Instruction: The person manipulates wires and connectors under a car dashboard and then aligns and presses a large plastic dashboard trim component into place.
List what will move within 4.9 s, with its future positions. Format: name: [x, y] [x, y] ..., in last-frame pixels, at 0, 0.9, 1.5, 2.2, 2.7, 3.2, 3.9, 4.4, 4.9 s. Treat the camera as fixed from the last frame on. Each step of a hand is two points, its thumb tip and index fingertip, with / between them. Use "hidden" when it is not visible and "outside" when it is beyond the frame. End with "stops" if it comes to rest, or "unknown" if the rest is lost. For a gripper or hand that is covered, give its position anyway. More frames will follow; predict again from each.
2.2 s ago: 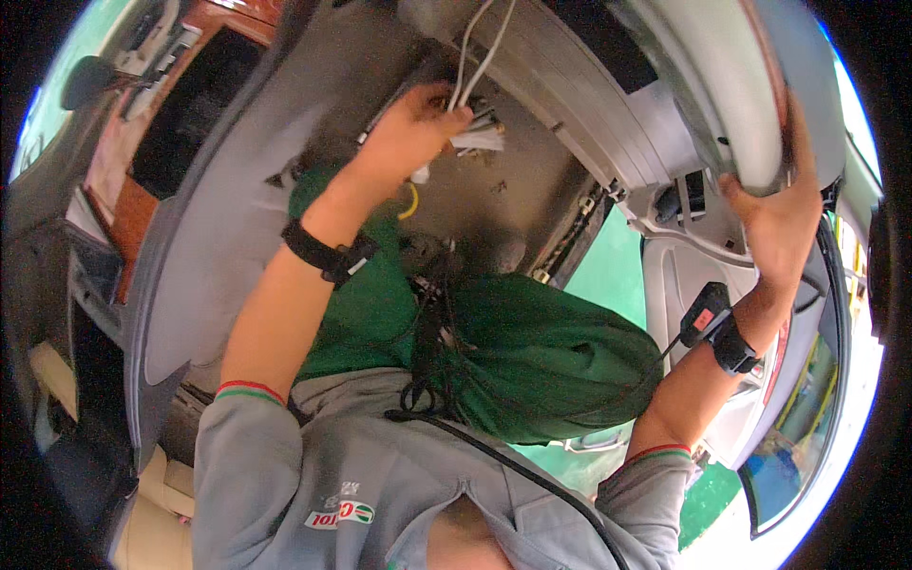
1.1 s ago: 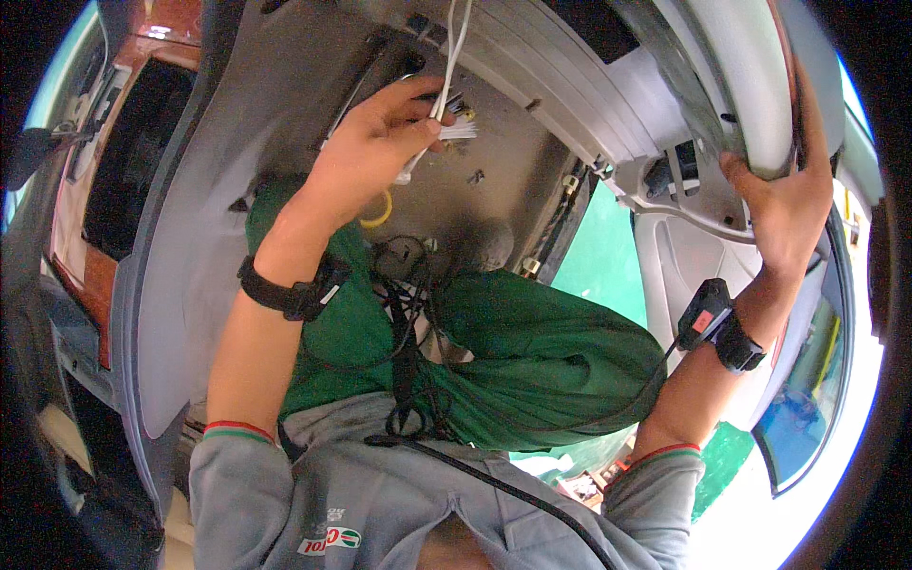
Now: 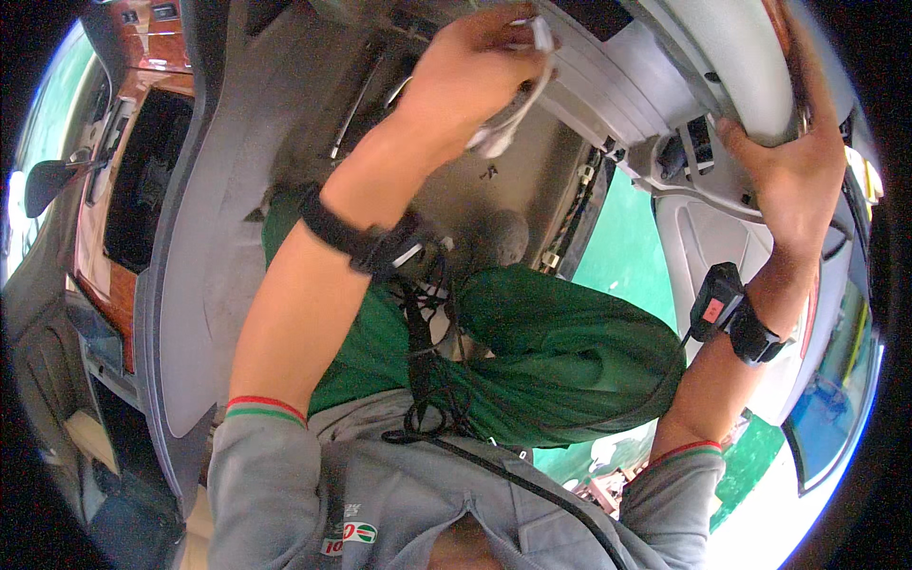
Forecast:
beige dashboard panel with wood trim: hidden hidden hidden [672, 15] outside outside [587, 17] [572, 85] [609, 23]
white cables with connectors: [527, 88] [559, 33] hidden hidden hidden hidden hidden hidden hidden
left hand: [551, 44]/[542, 18] [596, 23]/[592, 10] [610, 26]/[600, 6] [618, 30]/[603, 3] [616, 52]/[608, 14] [454, 26]/[395, 49] [343, 40]/[339, 25] [304, 75]/[304, 63] [324, 2]/outside

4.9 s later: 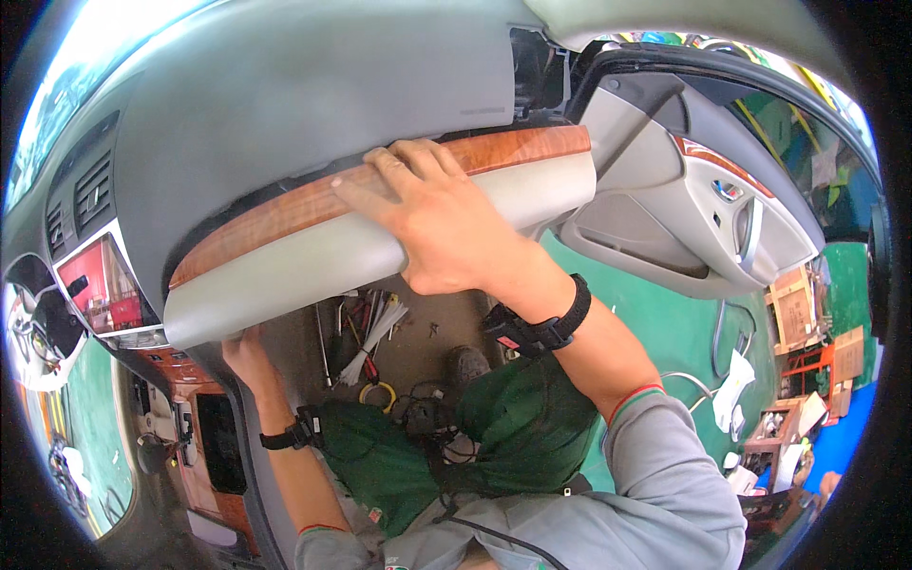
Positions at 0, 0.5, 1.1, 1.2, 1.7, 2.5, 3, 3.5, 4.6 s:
beige dashboard panel with wood trim: [363, 235] [360, 230] [383, 218] [380, 216] [375, 231] [346, 236] [357, 236] [371, 239] [428, 255]
left hand: [252, 317]/[243, 310] [230, 294]/[231, 291] [228, 297]/[232, 294] [229, 302]/[231, 297] [236, 297]/[242, 293] [239, 305]/[234, 296] [235, 307]/[234, 302] [229, 307]/[225, 300] [202, 331]/[200, 320]
right hand: [411, 243]/[353, 185] [409, 250]/[353, 197] [549, 230]/[584, 154] [545, 219]/[576, 151] [569, 202]/[591, 139] [570, 203]/[582, 123] [560, 191]/[575, 117] [558, 198]/[566, 121] [567, 204]/[582, 132]

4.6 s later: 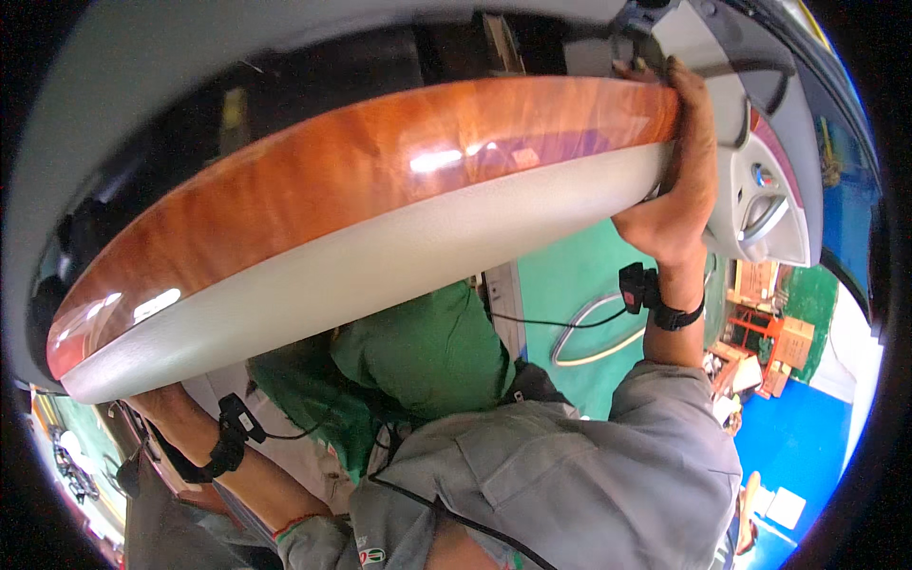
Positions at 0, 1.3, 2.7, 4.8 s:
beige dashboard panel with wood trim: [363, 228] [343, 212] [272, 215] [379, 155]
left hand: [110, 344]/[105, 322] [122, 337]/[100, 327] [103, 364]/[97, 322] [88, 382]/[91, 306]
right hand: [609, 156]/[682, 69] [604, 137]/[678, 46] [600, 132]/[667, 47] [567, 142]/[670, 63]

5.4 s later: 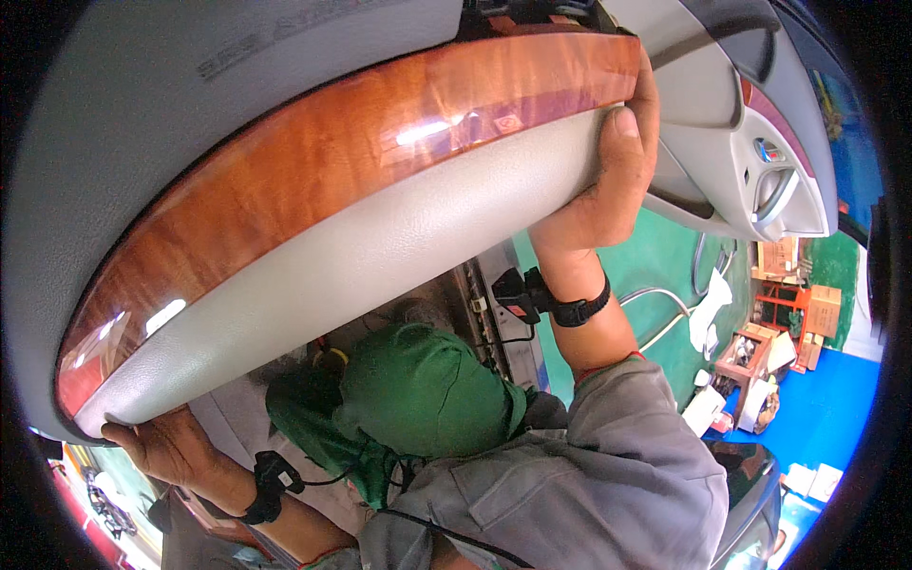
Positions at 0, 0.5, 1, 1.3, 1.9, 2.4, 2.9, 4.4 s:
beige dashboard panel with wood trim: [349, 214] [338, 222] [313, 245] [296, 261] [339, 290] [313, 292] [186, 293] outside
left hand: [109, 436]/[105, 382] [110, 416]/[113, 369] [121, 434]/[113, 382] [123, 433]/[116, 377] [116, 437]/[108, 388] [134, 444]/[118, 401] [122, 398]/[123, 354] unknown
right hand: [632, 102]/[615, 28] [628, 127]/[620, 62] [609, 123]/[619, 52] [605, 123]/[620, 57] [606, 161]/[629, 86] [611, 144]/[629, 77] [623, 94]/[636, 50] [647, 25]/outside

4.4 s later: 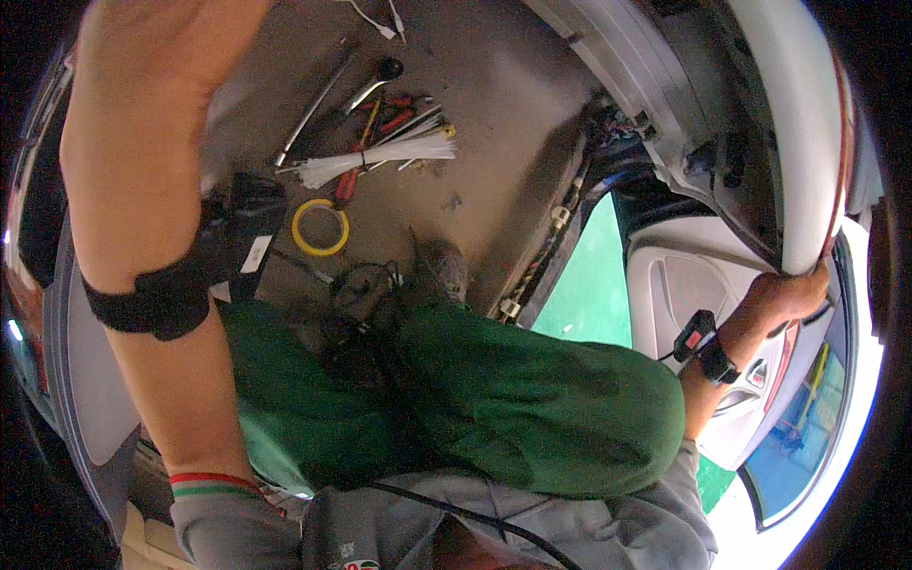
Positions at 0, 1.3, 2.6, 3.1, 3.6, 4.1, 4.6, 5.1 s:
beige dashboard panel with wood trim: [712, 71] outside [771, 111] [747, 32] outside hidden outside hidden
right hand: [803, 255]/[819, 250] [803, 265]/[806, 251] [790, 247]/[785, 274] [590, 335]/[648, 318] [622, 139]/[689, 177] outside [411, 351]/[461, 340] [654, 81]/[707, 125]

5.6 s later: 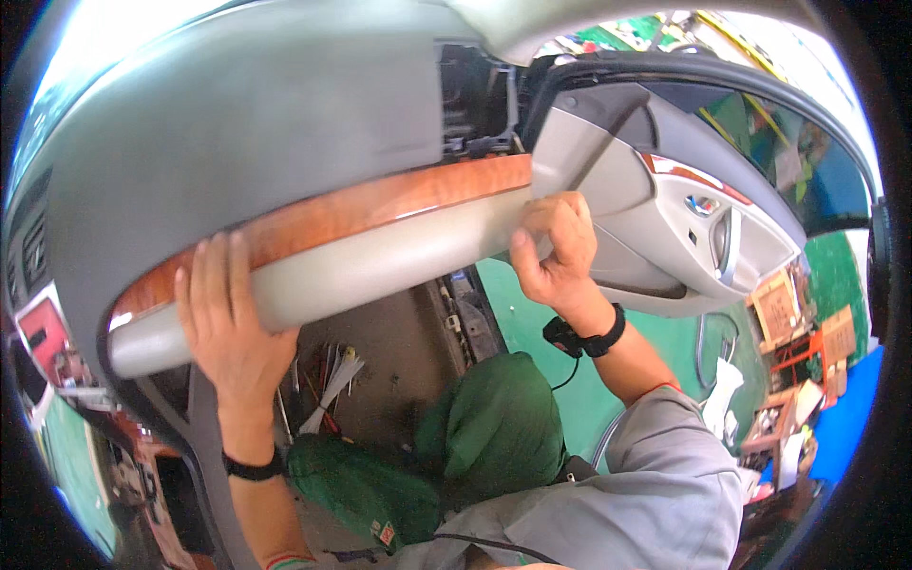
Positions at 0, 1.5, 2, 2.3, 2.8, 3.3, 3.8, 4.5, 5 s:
beige dashboard panel with wood trim: [335, 249] [350, 248] [312, 251] [279, 284] [293, 273] [327, 259] [272, 261] [233, 278] [301, 252]
left hand: [287, 303]/[235, 238] [307, 308]/[256, 249] [285, 328]/[223, 273] [153, 371]/[133, 347] [208, 330]/[194, 313] [198, 323]/[190, 311] [202, 310]/[193, 299] [148, 320]/[155, 338] [186, 349]/[214, 361]
right hand: [508, 229]/[520, 232] [381, 329]/[436, 323] [391, 363]/[427, 355] [410, 310]/[445, 323] [404, 296]/[425, 312] [422, 452]/[444, 436] [363, 328]/[379, 329] [350, 315]/[378, 326] [476, 253]/[503, 238]

